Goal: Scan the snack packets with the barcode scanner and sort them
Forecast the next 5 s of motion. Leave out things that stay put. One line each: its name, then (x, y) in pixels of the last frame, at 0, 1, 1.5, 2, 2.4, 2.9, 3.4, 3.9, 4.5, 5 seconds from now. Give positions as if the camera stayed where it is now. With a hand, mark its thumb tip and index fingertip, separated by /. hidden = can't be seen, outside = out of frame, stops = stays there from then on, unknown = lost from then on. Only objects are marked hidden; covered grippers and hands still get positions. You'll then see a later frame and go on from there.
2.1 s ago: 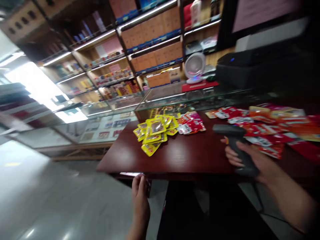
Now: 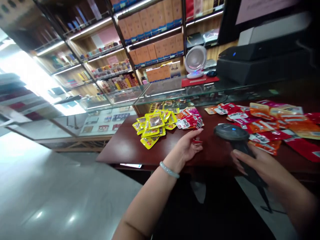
black barcode scanner: (239, 145) (205, 148) (204, 151) (235, 143) (268, 145) (270, 137) (276, 142) (267, 141) (257, 141) (265, 146)
red and white snack packet: (197, 141) (177, 136) (176, 131) (181, 112) (181, 115) stops
red and white snack packet: hidden (231, 128) (231, 128) (231, 128) (235, 124) (229, 125) (194, 114) stops
orange snack packet: hidden (261, 123) (261, 123) (261, 123) (261, 123) (261, 123) (261, 123) (255, 124) (232, 121) (199, 108)
left hand: (201, 130)/(202, 132) (176, 135)/(177, 143) (173, 128)/(174, 138) (181, 116)/(177, 106) (233, 128)/(224, 122) (222, 131)/(216, 124) (192, 114)/(185, 108) (239, 127)/(231, 124) (222, 119)/(219, 123) (195, 106)/(190, 104)
right hand: (230, 151)/(234, 154) (201, 154)/(202, 155) (203, 154)/(203, 159) (233, 143)/(231, 150) (265, 146)/(263, 155) (269, 134)/(262, 145) (274, 145)/(266, 150) unknown

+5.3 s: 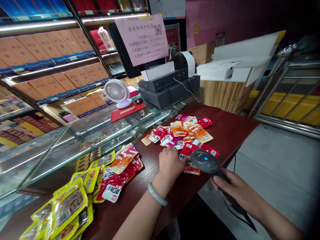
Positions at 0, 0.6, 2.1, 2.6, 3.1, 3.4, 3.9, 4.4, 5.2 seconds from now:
black barcode scanner: (212, 170) (199, 170) (195, 178) (188, 181) (224, 177) (244, 174) (207, 179) (170, 175) (163, 130)
red and white snack packet: (187, 152) (172, 161) (132, 203) (132, 203) (132, 203) (132, 203) (132, 203) hidden hidden
orange snack packet: (192, 170) hidden (167, 166) (134, 171) (139, 178) stops
red and white snack packet: (208, 150) (208, 150) (208, 150) (208, 150) (208, 150) (207, 155) (175, 164) (144, 167) hidden
small orange snack packet: hidden hidden (139, 150) (139, 150) (139, 150) (139, 150) (139, 150) (139, 150) (145, 143)
left hand: (188, 157)/(177, 155) (173, 166)/(163, 162) (169, 175)/(161, 167) (140, 170)/(129, 161) (204, 146)/(209, 141) (207, 156)/(205, 146) (175, 171)/(166, 162) (144, 176)/(134, 171) (147, 150)/(140, 143)
right hand: (212, 176)/(210, 181) (199, 177)/(193, 171) (197, 188)/(190, 178) (190, 192)/(184, 184) unknown

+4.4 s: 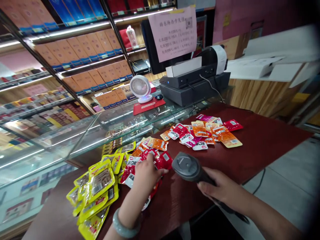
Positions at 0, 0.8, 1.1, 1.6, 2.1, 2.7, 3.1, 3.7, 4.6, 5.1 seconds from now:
black barcode scanner: (194, 173) (188, 126) (181, 132) (177, 142) (187, 126) (186, 126) (189, 124) (211, 141) (207, 142) (197, 148)
small orange snack packet: (158, 144) (163, 138) (156, 137) (154, 138) (147, 144) hidden hidden hidden hidden hidden
red and white snack packet: hidden hidden hidden hidden (173, 137) (165, 135) (154, 143) (138, 159) stops
red and white snack packet: hidden hidden hidden hidden hidden hidden hidden (181, 132) (182, 141) (175, 151)
left hand: (163, 168)/(154, 162) (165, 145)/(158, 137) (153, 139)/(152, 136) (148, 141)/(148, 139) (174, 137)/(165, 139) (167, 139)/(160, 138) (156, 148)/(148, 145) (187, 137)/(178, 136) (178, 142)/(175, 132) (171, 151)/(171, 146)
right hand: (195, 186)/(191, 181) (181, 120)/(186, 129) (178, 132)/(182, 138) (176, 143)/(178, 147) (185, 125)/(189, 132) (185, 126)/(189, 132) (190, 125)/(194, 132) (209, 143)/(213, 149) (205, 143)/(208, 150) (198, 150)/(197, 157)

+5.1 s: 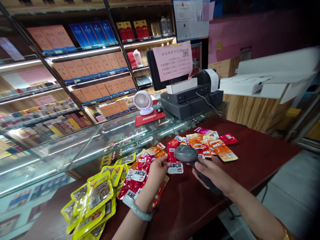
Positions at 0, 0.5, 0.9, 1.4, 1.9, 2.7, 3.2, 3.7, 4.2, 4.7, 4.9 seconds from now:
black barcode scanner: (194, 161) (197, 171) (200, 171) (193, 176) (203, 181) (207, 180) (203, 173) (200, 175) (218, 181) (208, 189) (208, 191)
red and white snack packet: (174, 143) (177, 140) (176, 139) (167, 152) (161, 162) hidden hidden hidden hidden hidden hidden
orange snack packet: hidden (182, 150) (182, 150) (182, 150) (182, 150) (180, 153) (179, 159) (167, 164) (157, 164) stops
magenta snack packet: hidden (192, 154) (192, 154) (192, 154) (192, 154) (192, 154) (192, 154) (192, 154) (194, 175) (183, 174) (166, 172)
left hand: (170, 164)/(170, 159) (176, 146)/(173, 142) (174, 143)/(174, 143) (166, 149)/(169, 150) (163, 153)/(162, 148) (182, 161)/(173, 147) (175, 161)/(176, 164) (161, 166)/(161, 165) (199, 185)/(186, 176) (184, 184)/(177, 175) (167, 179)/(159, 169)
right hand: (194, 163)/(194, 170) (198, 173)/(197, 179) (202, 173)/(200, 180) (195, 180)/(196, 189) (204, 186)/(200, 188) (209, 183)/(204, 186) (204, 175)/(202, 180) (201, 177)/(199, 182) (220, 185)/(216, 188) (211, 197)/(205, 192) (212, 200)/(205, 194)

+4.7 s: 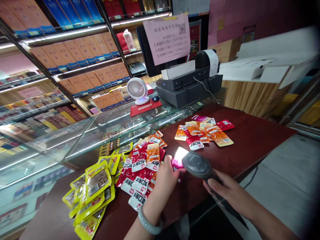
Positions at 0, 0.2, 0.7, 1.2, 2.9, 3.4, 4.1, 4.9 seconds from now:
black barcode scanner: (203, 173) (203, 174) (206, 165) (206, 165) (216, 168) (196, 173) (208, 171) (215, 166)
magenta snack packet: (179, 159) (163, 159) (143, 168) stops
orange snack packet: (182, 133) (182, 133) (182, 133) (178, 137) (143, 156) (143, 156) hidden hidden
orange snack packet: (194, 129) (194, 129) (194, 129) (194, 129) (187, 131) (178, 150) (150, 152) (150, 152)
red and white snack packet: hidden hidden hidden hidden hidden (190, 137) (190, 137) (183, 149)
left hand: (181, 168)/(173, 161) (164, 165)/(156, 157) (181, 137)/(172, 132) (175, 136)/(172, 135) (179, 129)/(179, 132) (172, 149)/(169, 152) (175, 138)/(174, 134) (184, 153)/(177, 147)
right hand: (206, 180)/(200, 175) (206, 182)/(200, 177) (209, 167)/(204, 173) (209, 167)/(202, 170) (220, 173)/(210, 169) (199, 180)/(194, 183) (210, 175)/(202, 172) (217, 171)/(209, 175)

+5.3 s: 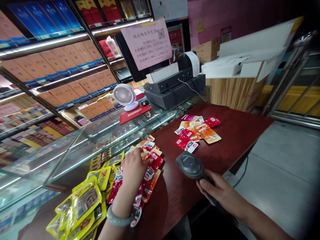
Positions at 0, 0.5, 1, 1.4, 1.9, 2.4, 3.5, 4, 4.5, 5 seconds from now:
black barcode scanner: (197, 173) (209, 167) (211, 163) (215, 167) (199, 172) (209, 175) (200, 173) (219, 166) (219, 166) (214, 166)
red and white snack packet: (152, 166) (168, 171) stops
red and white snack packet: (185, 133) (184, 132) (181, 143) (173, 142) (160, 154) (150, 159) (150, 159) (150, 159) (150, 159) hidden
red and white snack packet: (187, 145) (187, 145) (187, 145) (187, 145) (187, 145) (190, 149) (160, 149) (165, 146) stops
orange snack packet: hidden hidden (193, 137) (193, 137) (193, 137) (193, 137) (193, 137) (194, 137) (188, 148) (178, 153)
left hand: (150, 158)/(144, 153) (181, 134)/(176, 132) (182, 138)/(173, 129) (173, 137)/(171, 139) (157, 150)/(155, 151) (187, 152)/(187, 141) (161, 143)/(158, 140) (201, 139)/(186, 134) (186, 153)/(181, 146) (175, 159)/(170, 151)
right hand: (198, 180)/(192, 174) (211, 171)/(203, 167) (214, 167)/(206, 163) (216, 172)/(208, 171) (201, 178)/(194, 173) (211, 180)/(204, 173) (202, 179)/(196, 171) (220, 171)/(213, 171) (220, 171)/(218, 177) (216, 172)/(214, 180)

